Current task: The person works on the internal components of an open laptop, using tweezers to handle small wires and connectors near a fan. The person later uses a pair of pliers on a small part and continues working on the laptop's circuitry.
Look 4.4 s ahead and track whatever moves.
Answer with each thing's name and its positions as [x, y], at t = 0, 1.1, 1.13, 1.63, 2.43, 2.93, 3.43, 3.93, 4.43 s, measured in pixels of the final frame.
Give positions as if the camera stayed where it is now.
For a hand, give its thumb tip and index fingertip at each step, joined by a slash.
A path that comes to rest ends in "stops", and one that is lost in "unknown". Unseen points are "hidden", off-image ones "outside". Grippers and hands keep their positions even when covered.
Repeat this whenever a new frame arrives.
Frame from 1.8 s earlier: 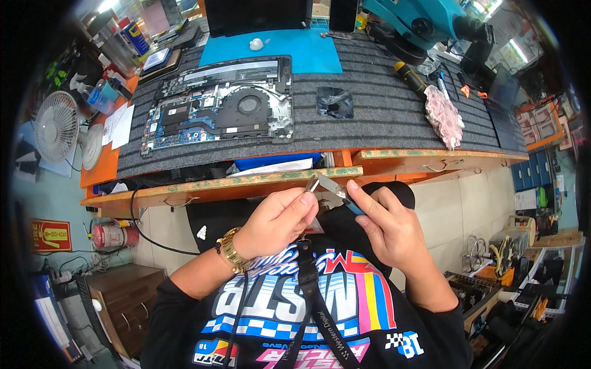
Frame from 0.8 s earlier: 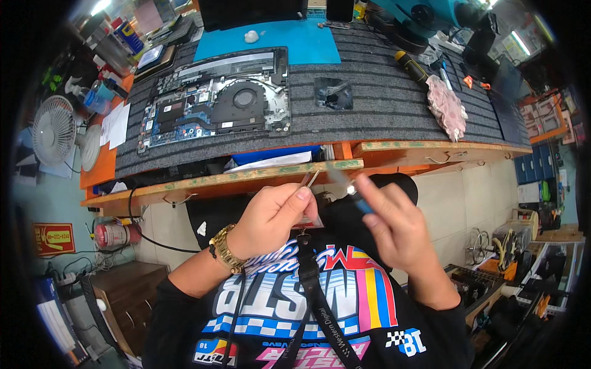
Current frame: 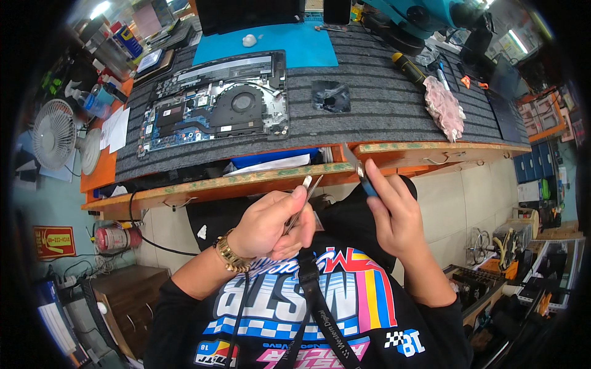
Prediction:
blue and black utility knife: [366, 184] [355, 204] [353, 203] [345, 206] [361, 191] [344, 200] [359, 194] [373, 186] [348, 219]
long pointed steel tweezers with holes: [308, 196] [308, 180] [308, 180] [305, 187] [308, 177] [298, 201] [293, 201] [298, 190] [307, 185]
flat silver tweezers: [303, 191] [302, 180] [302, 180] [302, 179] [301, 179] [304, 184] [302, 184] [301, 178] [303, 185]
left hand: [296, 182]/[304, 243] [303, 184]/[314, 206] [303, 185]/[314, 204] [309, 195]/[308, 202] [301, 185]/[301, 215] [293, 181]/[297, 229] [289, 183]/[288, 228] [294, 179]/[306, 220] [324, 207]/[323, 204]
right hand: [359, 211]/[356, 170] [363, 221]/[353, 183] [362, 223]/[351, 184] [356, 225]/[344, 185] [370, 209]/[360, 170] [358, 218]/[344, 180] [363, 211]/[356, 169] [384, 188]/[367, 173] [350, 221]/[346, 225]

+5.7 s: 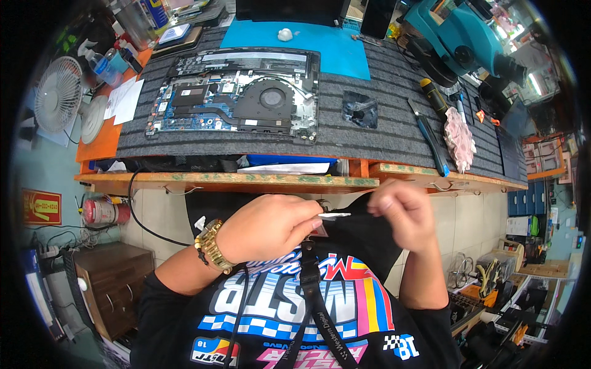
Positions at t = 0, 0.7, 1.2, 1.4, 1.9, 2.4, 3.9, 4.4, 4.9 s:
long pointed steel tweezers with holes: [325, 215] [330, 218] [327, 221] [412, 187] [372, 206] [404, 173] [373, 141] stops
flat silver tweezers: hidden hidden hidden [292, 172] [319, 193] [286, 157] [299, 150] stops
left hand: [319, 226]/[308, 223] [318, 228]/[300, 224] [314, 209]/[303, 208] [289, 184]/[294, 190] [328, 205]/[322, 200] [289, 159]/[286, 151] [292, 148]/[291, 142] stops
right hand: [367, 207]/[368, 201] [356, 227]/[356, 217] [352, 228]/[353, 221] [382, 203]/[378, 197] [344, 213]/[347, 200] [391, 164]/[390, 151] [373, 156]/[366, 138] [375, 154]/[369, 135] [376, 154]/[370, 134]

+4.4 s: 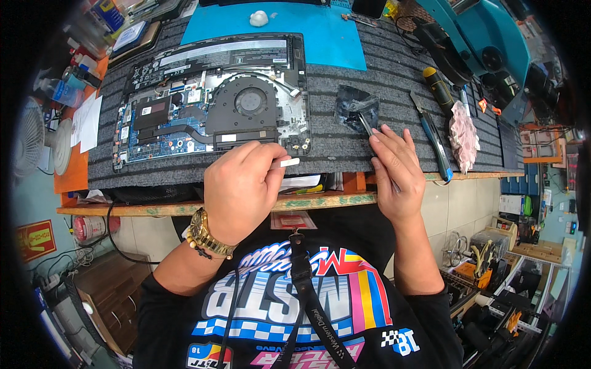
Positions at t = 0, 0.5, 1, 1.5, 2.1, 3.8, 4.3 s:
long pointed steel tweezers with holes: [374, 140] [375, 140] [376, 143] [398, 142] [376, 145] [358, 152] [361, 155]
right hand: [374, 158]/[368, 138] [374, 158]/[369, 137] [376, 158]/[371, 137] [402, 151]/[398, 129] [380, 148]/[393, 132] [347, 156]/[368, 143] [349, 158]/[369, 146]

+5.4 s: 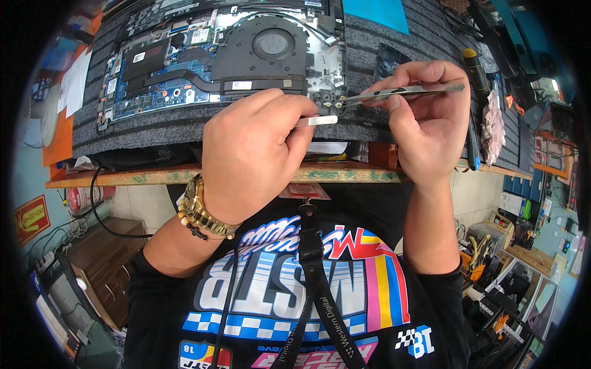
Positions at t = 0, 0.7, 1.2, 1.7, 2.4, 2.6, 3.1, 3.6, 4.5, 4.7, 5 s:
long pointed steel tweezers with holes: [403, 90] [402, 81] [401, 85] [404, 80] [401, 81] [401, 78] [413, 86] [452, 144] [411, 113] [407, 111] [407, 111]
right hand: [392, 98]/[418, 67] [391, 88]/[412, 61] [372, 100]/[395, 66] [373, 96]/[390, 65] [371, 95]/[389, 69] [369, 93]/[385, 65] [385, 96]/[409, 69] [439, 127]/[446, 117] [411, 132]/[409, 114] stops

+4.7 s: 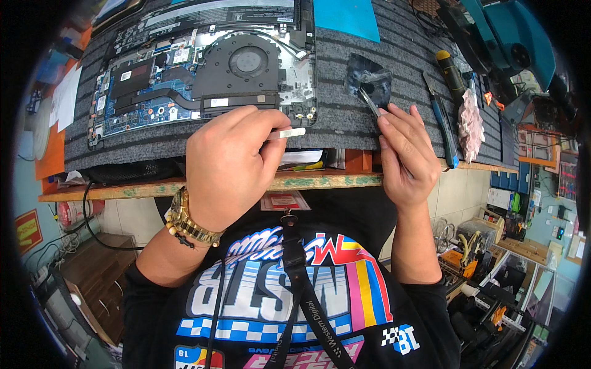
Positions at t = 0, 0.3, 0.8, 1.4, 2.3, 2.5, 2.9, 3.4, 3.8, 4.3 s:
long pointed steel tweezers with holes: [380, 116] [380, 117] [385, 115] [385, 116] [385, 115] [385, 116] [415, 122] [413, 123] [395, 136] [372, 141]
right hand: [382, 137]/[377, 120] [384, 136]/[378, 118] [388, 136]/[384, 117] [385, 137]/[381, 119] [386, 135]/[383, 117] [385, 135]/[383, 116] [413, 131]/[416, 106] [418, 135]/[437, 116] [392, 140]/[426, 129] [358, 146]/[386, 138]

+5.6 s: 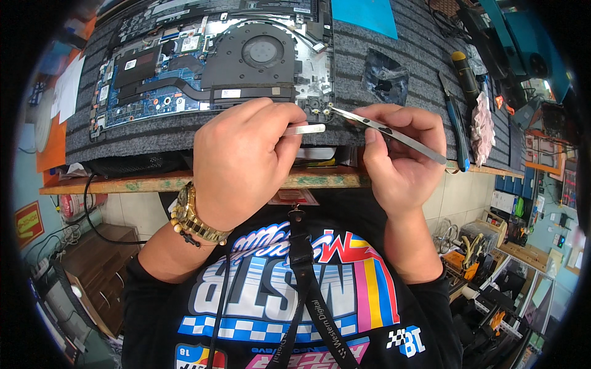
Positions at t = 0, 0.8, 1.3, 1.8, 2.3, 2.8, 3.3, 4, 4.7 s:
right hand: [366, 132]/[389, 117] [365, 127]/[385, 118] [366, 125]/[381, 113] [365, 125]/[385, 115] [366, 124]/[386, 119] [361, 124]/[373, 116] [360, 123]/[373, 117] [364, 120]/[375, 115] [358, 127]/[361, 126]

